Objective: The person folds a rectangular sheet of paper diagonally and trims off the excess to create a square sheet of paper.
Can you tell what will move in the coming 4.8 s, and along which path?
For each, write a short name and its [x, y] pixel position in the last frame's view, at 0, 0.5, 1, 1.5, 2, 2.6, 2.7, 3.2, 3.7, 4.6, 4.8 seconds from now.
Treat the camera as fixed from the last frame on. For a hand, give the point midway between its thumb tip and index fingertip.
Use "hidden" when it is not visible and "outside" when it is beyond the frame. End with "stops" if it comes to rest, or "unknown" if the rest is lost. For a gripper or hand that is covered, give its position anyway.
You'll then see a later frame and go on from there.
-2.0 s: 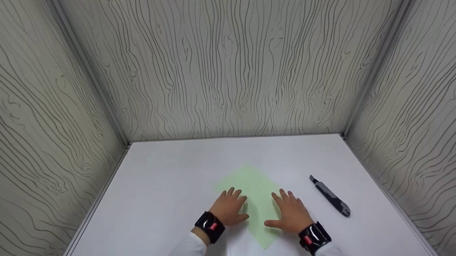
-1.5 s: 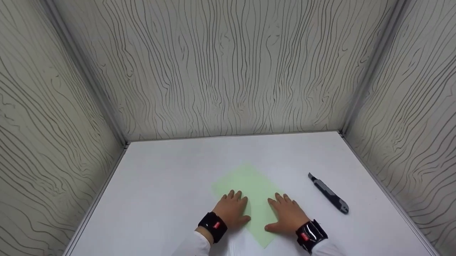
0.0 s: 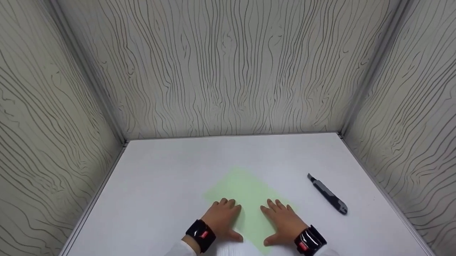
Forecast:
light green sheet of paper: [251, 207] [251, 205] [251, 205] [249, 203] [250, 202] [248, 197] [248, 198] [244, 197] stops
left hand: [247, 230] [245, 230] [244, 229] [241, 216] [243, 218] [244, 219] [243, 218] [237, 219] [239, 212] [258, 217] [259, 217]

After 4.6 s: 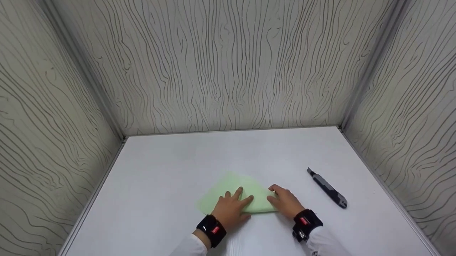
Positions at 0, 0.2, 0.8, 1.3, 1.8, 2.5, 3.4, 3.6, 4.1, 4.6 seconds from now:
right hand: [273, 202] [272, 200] [272, 213] [275, 214] [274, 216] [275, 217] [262, 222] [260, 225] stops

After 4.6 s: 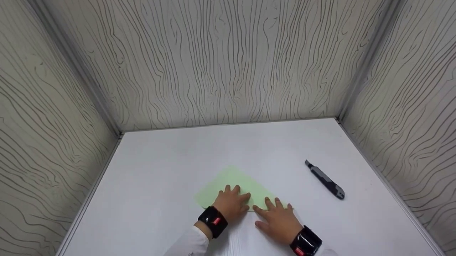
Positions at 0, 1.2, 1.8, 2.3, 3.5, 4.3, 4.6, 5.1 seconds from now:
left hand: [255, 207] [255, 208] [255, 207] [252, 206] [250, 217] [257, 225] [252, 229] [251, 229]
right hand: [260, 220] [262, 223] [264, 221] [264, 221] [264, 221] [266, 224] [269, 222] [274, 222]

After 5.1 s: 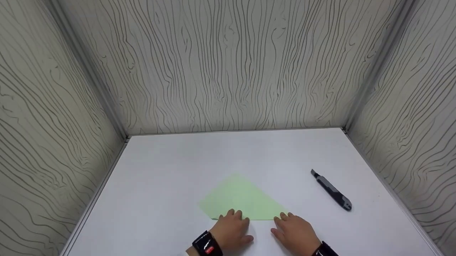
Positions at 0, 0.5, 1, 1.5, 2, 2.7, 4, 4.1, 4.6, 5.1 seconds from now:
light green sheet of paper: [241, 200] [241, 200] [241, 200] [242, 200] [241, 200] [241, 200] [248, 201] [248, 201] [250, 202] [256, 207]
left hand: [256, 237] [254, 238] [254, 237] [253, 235] [251, 237] [245, 240] [244, 223] [245, 222] [248, 221] [251, 222]

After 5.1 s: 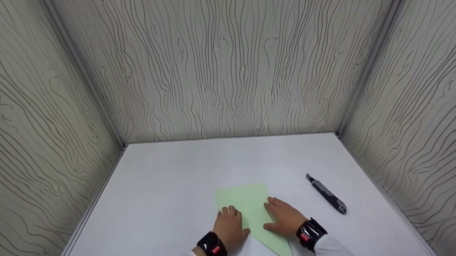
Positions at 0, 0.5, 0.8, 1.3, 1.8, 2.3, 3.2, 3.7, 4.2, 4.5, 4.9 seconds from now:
light green sheet of paper: [253, 212] [253, 212] [252, 212] [252, 213] [255, 213] [258, 204] [256, 193] [256, 193] [259, 197] [260, 200] [261, 202]
left hand: [248, 227] [248, 228] [249, 227] [247, 226] [246, 225] [232, 202] [234, 189] [235, 189] [235, 193] [235, 195] [236, 198]
right hand: [270, 222] [269, 216] [267, 214] [267, 212] [263, 205] [270, 190] [277, 179] [271, 186] [273, 188] stops

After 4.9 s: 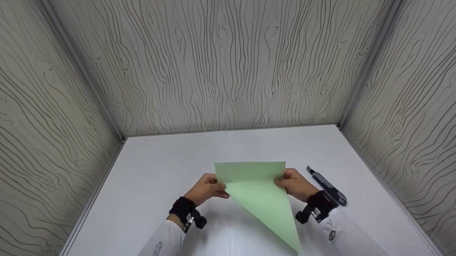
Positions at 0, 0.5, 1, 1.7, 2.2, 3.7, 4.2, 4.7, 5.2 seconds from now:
light green sheet of paper: [261, 195] [265, 200] [265, 203] [264, 204] [263, 210] [263, 212] [263, 213] [262, 212] [260, 211]
left hand: [236, 191] [235, 189] [233, 190] [238, 193] [238, 200] [243, 204] [244, 203] [244, 200] [250, 198]
right hand: [274, 184] [275, 184] [276, 186] [277, 189] [275, 195] [271, 198] [268, 201] [261, 199] [258, 197]

